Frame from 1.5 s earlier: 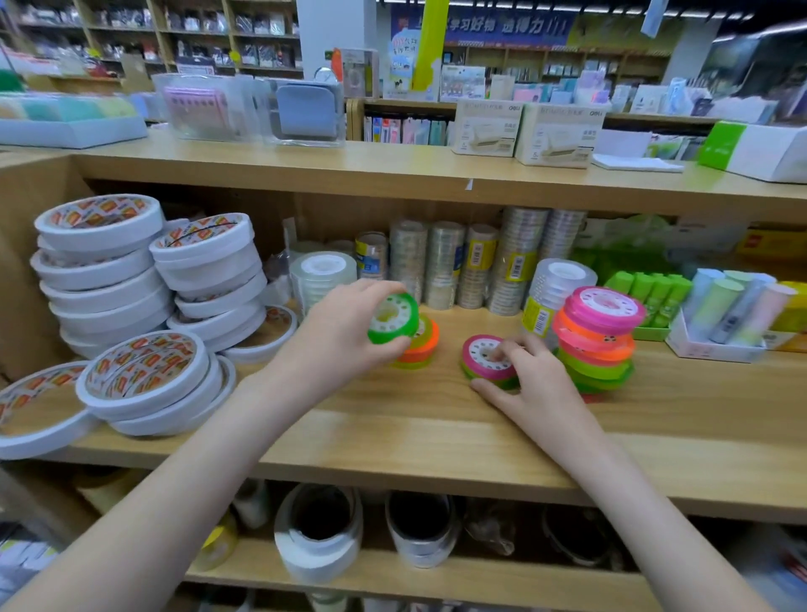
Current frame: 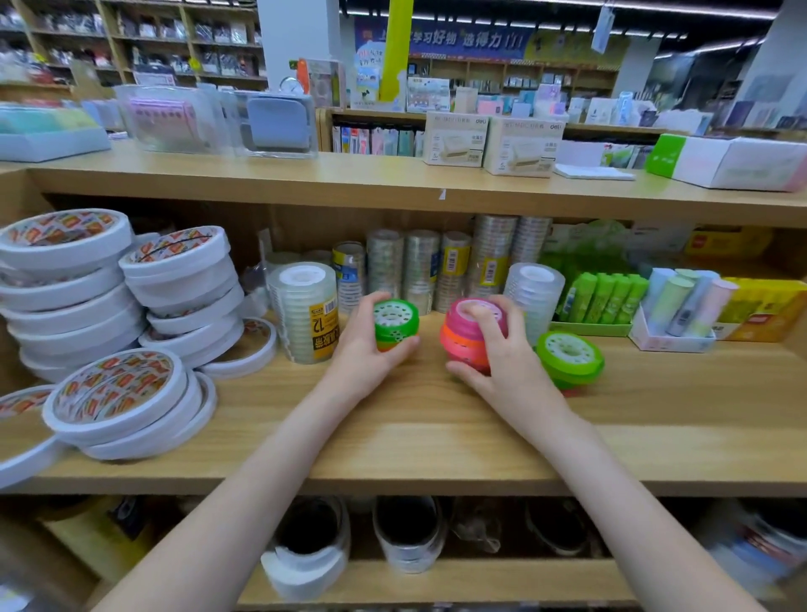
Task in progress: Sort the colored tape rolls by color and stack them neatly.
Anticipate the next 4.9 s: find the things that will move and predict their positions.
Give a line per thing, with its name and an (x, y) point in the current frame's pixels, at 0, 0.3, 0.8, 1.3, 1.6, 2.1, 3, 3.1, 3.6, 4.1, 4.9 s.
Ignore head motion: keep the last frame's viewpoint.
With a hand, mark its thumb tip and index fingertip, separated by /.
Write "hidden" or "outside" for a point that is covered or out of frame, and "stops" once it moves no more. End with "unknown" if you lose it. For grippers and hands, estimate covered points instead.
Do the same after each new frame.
dark green tape roll: (395, 321) (403, 324) (406, 326) (411, 336) (409, 336) (404, 345) (412, 339) (413, 339) (420, 342) (427, 345) (415, 341)
orange and yellow-green tape rolls: hidden (408, 356) (411, 357) (414, 366) (414, 368) (413, 369) (414, 365) (412, 367) (415, 365) (422, 366) (424, 367)
green and orange tape rolls: (567, 377) (567, 377) (567, 377) (544, 381) (556, 322) (413, 329) (413, 317) (412, 319) (420, 309) (428, 309) (420, 311)
lime green tape roll: (570, 355) (570, 355) (570, 355) (556, 357) (588, 291) (425, 296) (441, 273) (425, 281) (496, 298) (485, 303) (482, 304)
left hand: (418, 336)/(392, 293) (424, 343)/(396, 287) (428, 349)/(400, 289) (434, 362)/(405, 292) (423, 359)/(391, 289) (418, 357)/(385, 292) (438, 337)/(400, 272) (432, 339)/(396, 275) (455, 331)/(427, 281) (419, 284)/(427, 282) (442, 327)/(407, 276)
right hand: (446, 360)/(460, 305) (452, 350)/(461, 302) (520, 349)/(542, 294) (521, 389)/(553, 346) (533, 334)/(583, 281) (411, 320)/(421, 287) (431, 290)/(444, 276) (413, 294)/(424, 280) (485, 308)/(483, 269) (457, 304)/(462, 279) (468, 317)/(495, 273)

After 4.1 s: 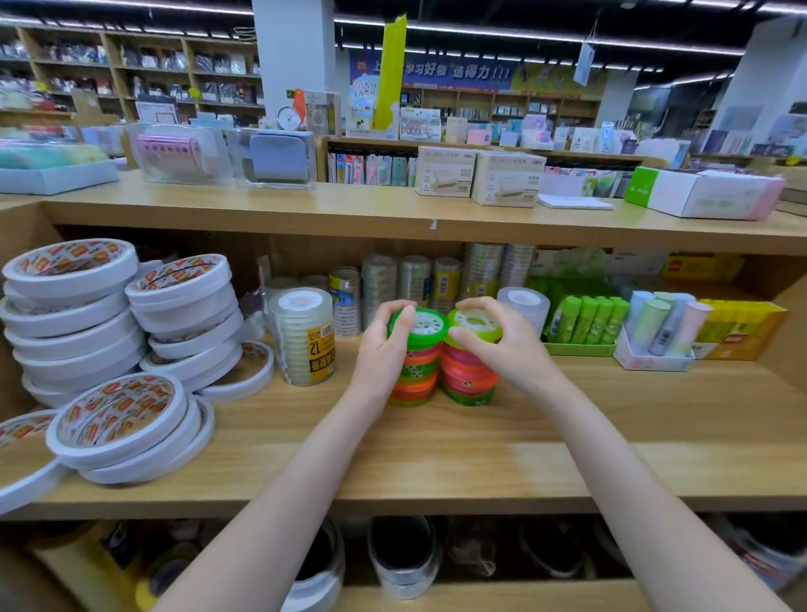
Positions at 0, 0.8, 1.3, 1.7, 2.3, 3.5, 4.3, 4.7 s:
dark green tape roll: (420, 367) (408, 363) (407, 364) (409, 370) (405, 373) (413, 372) (471, 363) (471, 363)
orange and yellow-green tape rolls: (415, 387) (417, 388) (415, 392) (418, 391) hidden (414, 390) (470, 385) (470, 385)
magenta and green tape rolls: (468, 391) (466, 391) (462, 395) (462, 396) (462, 395) (462, 399) (523, 392) (523, 392)
pink and orange tape rolls: (467, 365) (465, 368) (463, 372) (463, 373) (469, 370) (473, 371) (520, 373) (520, 373)
green and orange tape rolls: (420, 333) (412, 335) (411, 337) (412, 338) (408, 339) (417, 339) (471, 342) (471, 342)
lime green tape roll: (474, 327) (471, 327) (469, 330) (471, 331) (470, 332) (476, 333) (547, 323) (547, 323)
clear tape pack with yellow label: (305, 334) (305, 334) (305, 334) (305, 334) (305, 334) (305, 334) (309, 329) (346, 325)
bluish clear tape pack: (522, 314) (522, 314) (522, 314) (522, 314) (522, 314) (522, 314) (438, 319) (425, 321)
left hand: (412, 308)/(419, 306) (434, 350)/(400, 300) (436, 358)/(407, 311) (437, 378)/(405, 313) (432, 385)/(399, 315) (428, 398)/(404, 324) (322, 353)/(297, 305) (344, 350)/(328, 292)
right hand: (447, 327)/(452, 303) (458, 340)/(484, 297) (462, 344)/(473, 309) (455, 354)/(489, 306) (438, 391)/(480, 311) (456, 396)/(483, 313) (439, 317)/(436, 284) (438, 309)/(423, 290)

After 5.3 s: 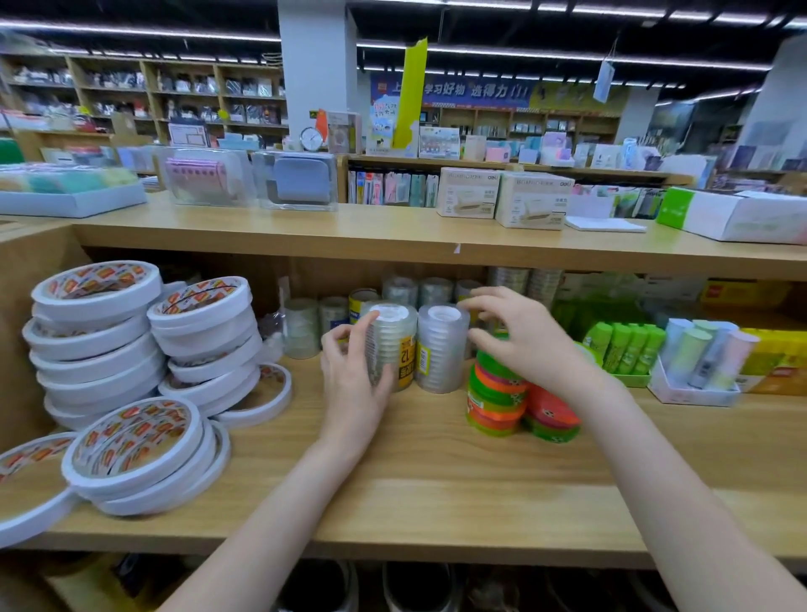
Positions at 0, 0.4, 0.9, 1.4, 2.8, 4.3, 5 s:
magenta and green tape rolls: (551, 427) (552, 426) (544, 419) (541, 420) stops
lime green tape roll: (572, 357) (568, 359) (556, 353) stops
left hand: (386, 366)/(375, 312) (531, 415)/(482, 342) (531, 382)/(493, 334) (520, 374)/(491, 334) (517, 394)/(483, 326) (499, 426)/(471, 351) (497, 433)/(470, 348)
right hand: (466, 331)/(453, 308) (545, 395)/(576, 328) (550, 371)/(560, 330) (541, 366)/(554, 329) (530, 371)/(553, 334) (528, 432)/(561, 351) (527, 434)/(567, 351)

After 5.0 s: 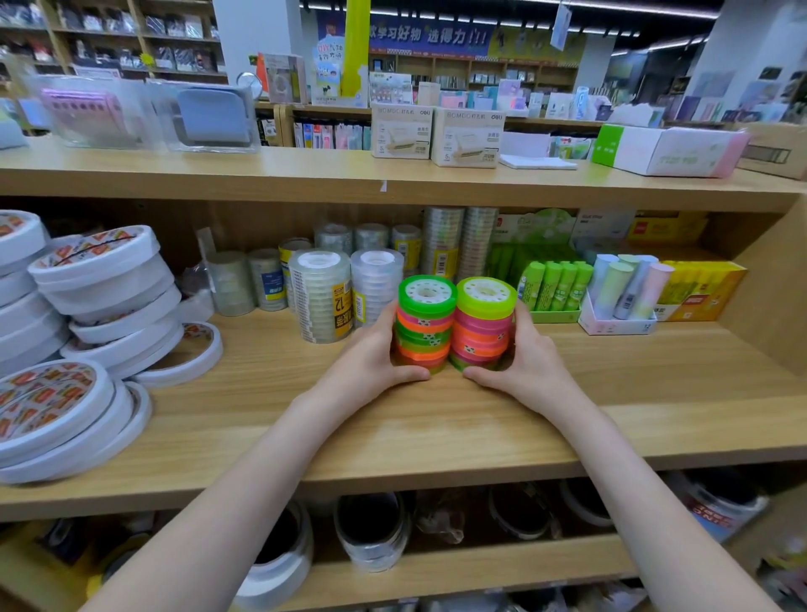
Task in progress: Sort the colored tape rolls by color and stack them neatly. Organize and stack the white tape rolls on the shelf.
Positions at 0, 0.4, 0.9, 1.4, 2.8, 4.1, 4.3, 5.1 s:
dark green tape roll: (422, 337) (423, 336) (421, 334) (422, 333) (431, 315) (426, 301) stops
orange and yellow-green tape rolls: (422, 357) (427, 357) (426, 355) (423, 352) (434, 334) (422, 321) stops
magenta and green tape rolls: (474, 360) (475, 362) (472, 362) (471, 361) (476, 332) (466, 325) stops
pink and orange tape rolls: (480, 334) (480, 334) (477, 332) (479, 332) (480, 305) (468, 297) (470, 299) (463, 300)
green and orange tape rolls: (426, 303) (427, 301) (424, 299) (425, 298) (432, 282) (427, 274) stops
lime green tape roll: (485, 297) (486, 296) (483, 295) (485, 295) (483, 273) (474, 267) stops
left hand: (433, 372)/(406, 293) (429, 359)/(405, 295) (423, 351)/(406, 299) (427, 363)/(403, 293) (434, 317)/(409, 289) (413, 283)/(418, 267) (389, 275)/(391, 246) (329, 307)/(284, 254)
right hand: (460, 371)/(499, 290) (486, 362)/(496, 306) (486, 354)/(492, 313) (477, 368)/(496, 303) (464, 338)/(511, 266) (470, 293)/(488, 256) (468, 291)/(507, 241) (433, 315)/(461, 249)

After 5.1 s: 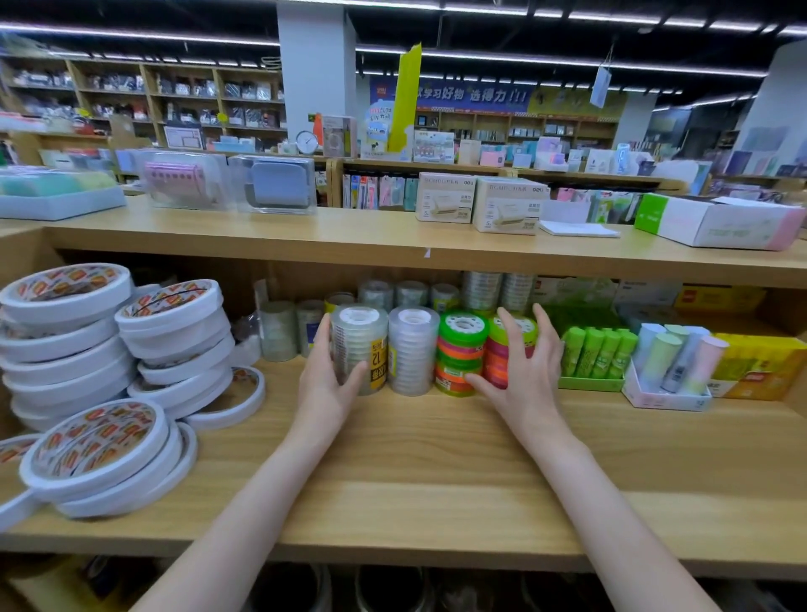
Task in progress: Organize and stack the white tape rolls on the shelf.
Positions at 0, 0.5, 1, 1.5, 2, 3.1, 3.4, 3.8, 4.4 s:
white tape roll: (169, 305) (169, 305) (169, 305) (170, 311) (204, 293) (288, 385) (306, 383) (384, 444) (387, 461)
white tape roll: (175, 331) (175, 331) (175, 331) (168, 338) (191, 310) (271, 408) (286, 401) (291, 400) (270, 383)
white tape roll: hidden hidden hidden hidden (173, 332) (262, 431) (273, 427) (274, 426) (270, 417)
thin white tape roll: hidden hidden hidden hidden (163, 362) hidden hidden hidden (258, 436)
stack of wide white tape rolls: (106, 456) (106, 456) (136, 439) (129, 443) (130, 443) (82, 464) stops
left hand: (368, 362)/(329, 309) (240, 418)/(246, 374) (151, 486)/(125, 471) (140, 487)/(111, 492) (175, 481)/(134, 469) (282, 446)/(244, 358) (280, 426)/(258, 371) (278, 428)/(260, 365) (274, 441)/(248, 370)
right hand: (468, 375)/(500, 312) (390, 382)/(394, 338) (188, 361)/(190, 280) (181, 371)/(171, 322) (189, 364)/(206, 345) (296, 425)/(298, 415) (323, 411)/(324, 406) (374, 458)/(381, 424) (287, 412)/(291, 415)

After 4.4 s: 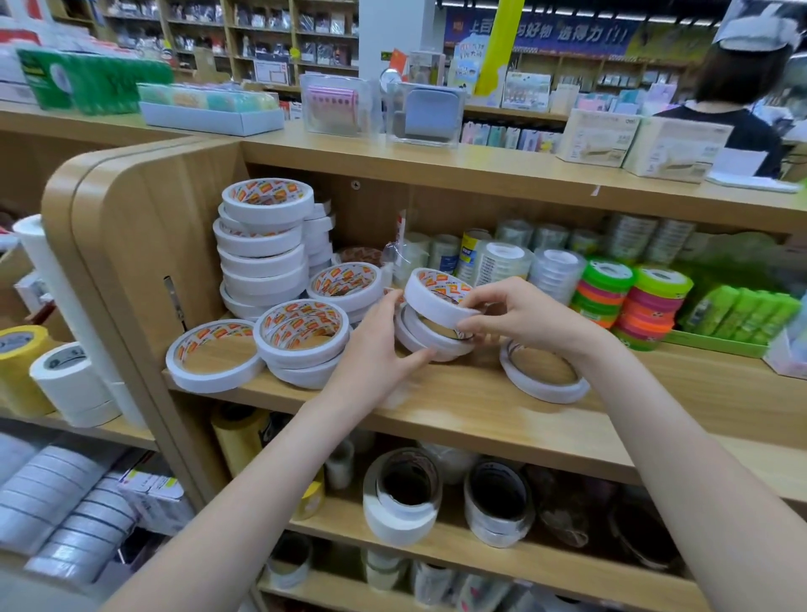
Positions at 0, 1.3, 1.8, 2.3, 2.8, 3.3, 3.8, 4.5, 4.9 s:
white tape roll: (443, 298) (542, 360) stops
white tape roll: (438, 328) (552, 336) (445, 323) (447, 319) (445, 317) (439, 339) stops
thin white tape roll: (426, 343) (446, 345) (443, 351) (443, 351) (442, 331) (452, 352) (452, 352) hidden hidden
short stack of white tape rolls: (345, 288) (345, 288) (345, 288) (345, 288) (345, 288) (345, 288) (374, 261) (451, 310) (451, 310)
narrow white tape roll: (382, 311) (382, 311) (382, 311) (382, 311) (382, 311) (382, 311) (382, 311) (375, 314) (374, 293)
left hand: (436, 350)/(411, 287) (448, 363)/(422, 308) (403, 362)/(398, 313) (409, 365)/(409, 319) (406, 367)/(409, 312) (329, 375)/(314, 348) (325, 384)/(291, 366) (333, 361)/(313, 346) (331, 373)/(310, 360)
right hand: (454, 326)/(457, 329) (563, 381)/(566, 369) (457, 353)/(491, 341) (460, 351)/(474, 339) (463, 354)/(469, 352) (426, 330)/(423, 300) (397, 296)/(396, 289) (386, 328)/(387, 315) (391, 305)/(386, 311)

